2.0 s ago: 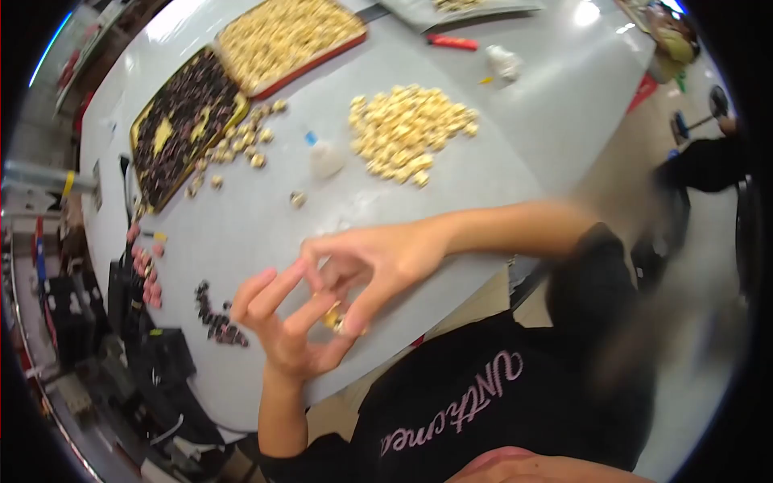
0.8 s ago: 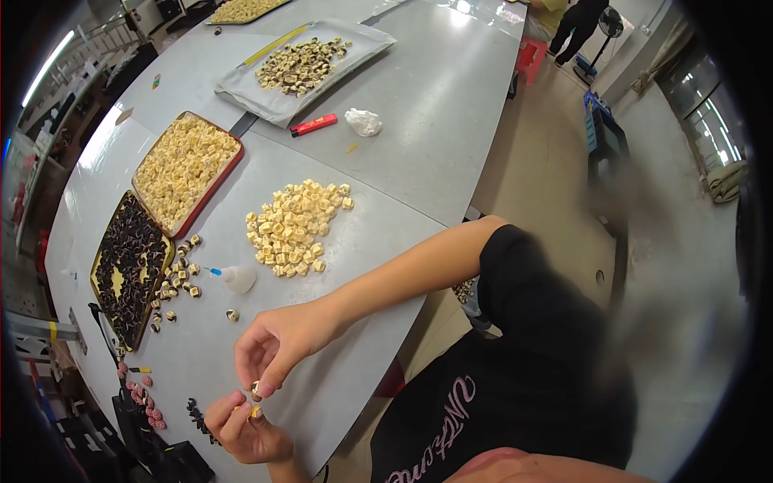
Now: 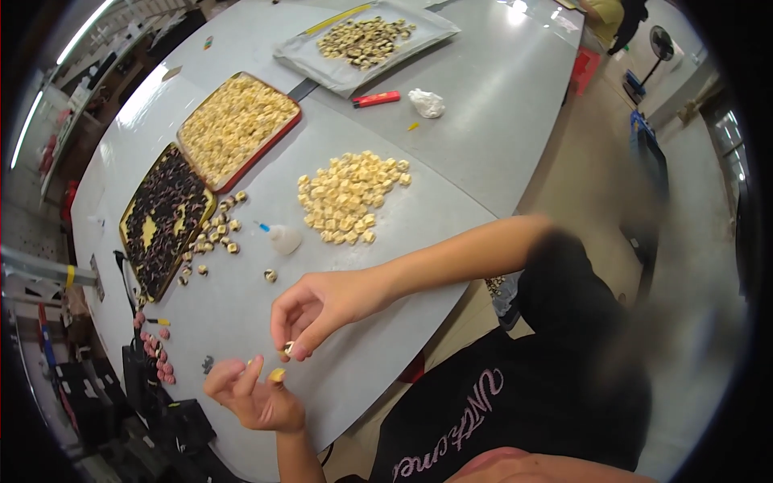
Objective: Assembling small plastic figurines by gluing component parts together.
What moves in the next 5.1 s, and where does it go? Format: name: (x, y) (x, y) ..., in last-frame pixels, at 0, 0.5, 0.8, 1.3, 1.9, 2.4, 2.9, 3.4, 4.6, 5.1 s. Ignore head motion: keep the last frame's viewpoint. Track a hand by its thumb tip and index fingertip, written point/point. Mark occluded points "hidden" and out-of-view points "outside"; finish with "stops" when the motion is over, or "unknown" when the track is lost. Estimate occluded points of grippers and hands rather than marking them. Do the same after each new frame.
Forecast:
cream and black figurine head: (287, 350) (312, 349) (313, 353) (337, 364) (328, 371) (327, 373) (330, 375) (331, 376) (339, 383) (330, 376)
left hand: (276, 367)/(256, 361) (323, 358)/(290, 349) (329, 365)/(300, 355) (335, 388)/(328, 356) (284, 435)/(320, 373) (281, 438)/(324, 378) (291, 448)/(329, 392) (304, 440)/(336, 373) (335, 457)/(334, 389) (317, 450)/(314, 390)
right hand: (304, 360)/(289, 354) (331, 358)/(305, 339) (334, 366)/(307, 343) (351, 376)/(323, 359) (352, 376)/(323, 360) (351, 385)/(300, 323) (357, 387)/(304, 324) (350, 385)/(303, 319) (356, 390)/(311, 332) (354, 384)/(311, 316)

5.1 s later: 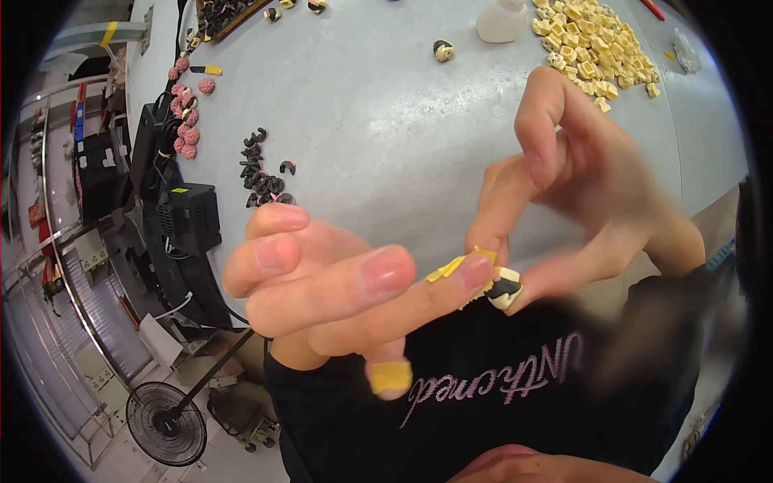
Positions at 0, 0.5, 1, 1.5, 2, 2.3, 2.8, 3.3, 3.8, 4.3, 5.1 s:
cream and black figurine head: (504, 289) (496, 271) (472, 233) (410, 145) hidden hidden hidden hidden hidden hidden hidden
glue bottle with blue nozzle: (502, 21) (502, 21) (502, 21) (502, 21) (502, 21) (502, 21) (564, 31) (588, 17) (666, 68) (671, 26) (634, 9)
left hand: (398, 397)/(442, 283) (485, 297)/(493, 248) (477, 243)/(474, 223) (400, 141)/(385, 102) (204, 104)/(191, 79) (229, 146)/(212, 118) (298, 193)/(268, 171) (281, 193)/(264, 184) (294, 202)/(274, 198) (273, 217)/(268, 209) (353, 188)/(354, 171)
right hand: (518, 314)/(548, 168) (516, 290)/(499, 168) (501, 242)/(465, 148) (494, 186)/(504, 132) (537, 38)/outside (505, 30)/outside (460, 15)/outside outside outside outside (538, 44)/(580, 16)

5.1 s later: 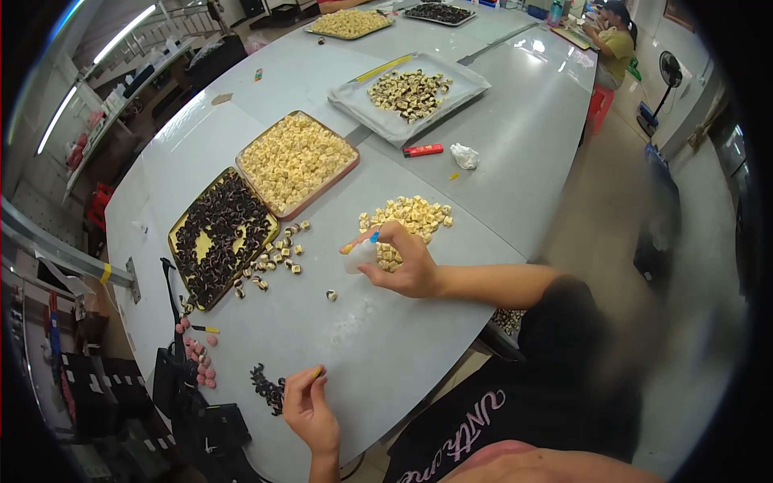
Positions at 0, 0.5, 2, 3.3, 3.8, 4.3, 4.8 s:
glue bottle with blue nozzle: (361, 255) (342, 244) (355, 287) (356, 297) (357, 292) stops
black curved hair piece: (321, 372) (339, 334) (376, 355) stops
left hand: (319, 377)/(316, 369) (339, 341)/(335, 330) (377, 369)/(373, 346) (386, 374)/(380, 353) stops
right hand: (363, 269)/(371, 242) (345, 252)/(334, 234) (342, 280)/(343, 288) (339, 286)/(343, 294) (336, 281)/(339, 290) stops

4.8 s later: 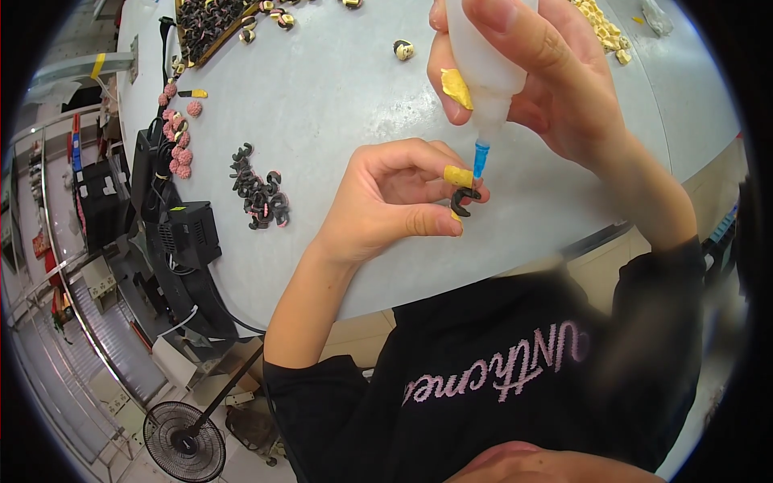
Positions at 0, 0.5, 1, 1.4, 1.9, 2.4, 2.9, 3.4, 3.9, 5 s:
glue bottle with blue nozzle: (490, 48) (491, 49) (496, 45) (501, 59) (457, 25) (428, 8) (426, 18) (426, 18) hidden hidden
black curved hair piece: (460, 199) (460, 197) (460, 195) (461, 195) (469, 197) (465, 182) (456, 182) (456, 168) (466, 172) (467, 168)
cream figurine head piece: hidden hidden hidden hidden hidden hidden hidden (571, 93) (509, 160) (489, 170)
left hand: (452, 242)/(458, 185) (450, 239)/(460, 184) (450, 237)/(459, 181) (452, 237)/(460, 177) (467, 230)/(465, 185) (464, 214)/(460, 169) (460, 214)/(450, 164) (456, 202)/(457, 148) (463, 206)/(462, 152) (448, 197)/(450, 148)
right hand: outside/(441, 22) outside/(439, 19) outside/(449, 13) outside/(451, 9) outside (425, 16)/outside (577, 90)/(590, 70) (577, 114)/(574, 86) (535, 155)/(487, 133) (520, 173)/(475, 132)

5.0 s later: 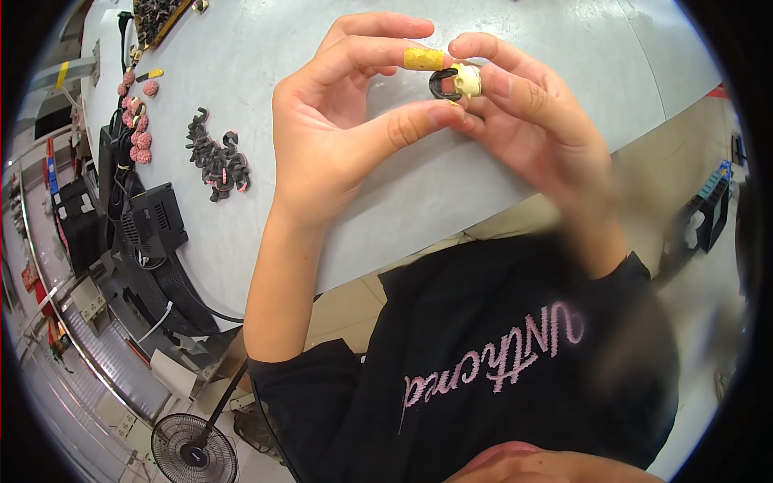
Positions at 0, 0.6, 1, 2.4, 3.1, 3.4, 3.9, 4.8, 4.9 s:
black curved hair piece: (441, 83) (448, 99) (469, 101) (467, 148) (487, 162) (471, 141) (447, 98) (360, 69) (382, 81)
cream figurine head piece: (466, 81) (471, 93) (488, 97) (479, 152) (500, 174) (489, 147) (466, 100) (379, 75) (401, 88)
left hand: (422, 121)/(417, 62) (437, 132)/(432, 72) (458, 148)/(453, 68) (484, 179)/outside (483, 185)/outside (479, 166)/outside (464, 136)/(424, 37) (409, 88)/(366, 13) (423, 113)/(386, 27)
right hand: (503, 74)/(444, 47) (501, 90)/(453, 55) (515, 88)/(439, 49) (499, 151)/(480, 57) (507, 196)/(508, 57) (506, 151)/(488, 67) (507, 103)/(498, 64) (624, 6)/outside (627, 8)/outside

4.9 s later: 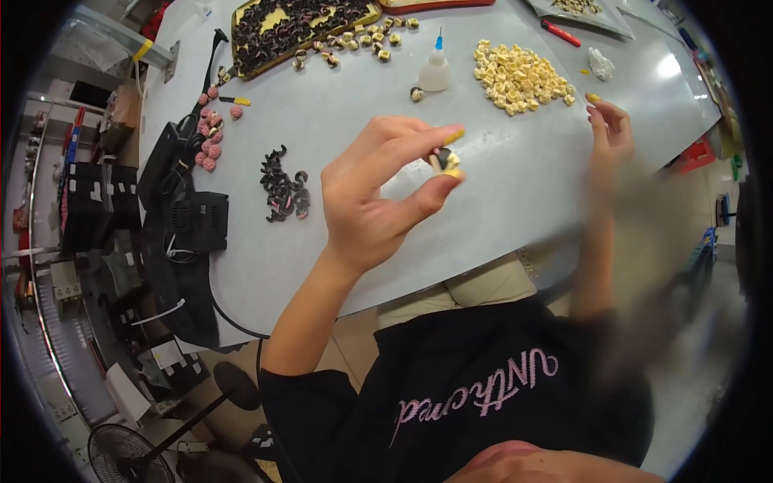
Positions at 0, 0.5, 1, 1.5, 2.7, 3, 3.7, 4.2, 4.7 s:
black curved hair piece: (442, 157) (435, 163) (468, 194) (472, 215) (480, 169) (481, 158) (448, 129) hidden hidden
cream figurine head piece: (451, 162) (434, 172) (464, 202) (467, 222) (475, 177) (476, 167) (444, 136) hidden hidden
crumpled white tissue: (600, 64) (600, 64) (600, 64) (600, 64) (600, 64) (600, 64) (600, 64) (600, 64) (586, 54)
left hand: (458, 177)/(451, 131) (429, 181)/(443, 150) (461, 204)/(472, 190) (478, 218)/(483, 178) (460, 191)/(466, 149) (465, 181)/(453, 136) (443, 171)/(407, 107) (354, 115)/(349, 96) (358, 116)/(418, 101)
right hand: (594, 111)/(593, 103) (600, 113)/(596, 104) (544, 188)/(549, 149) (476, 211)/(456, 192) (483, 176)/(463, 168) (484, 165)/(460, 163) (454, 137)/(443, 146) (459, 79)/(458, 57) (580, 58)/(589, 44)

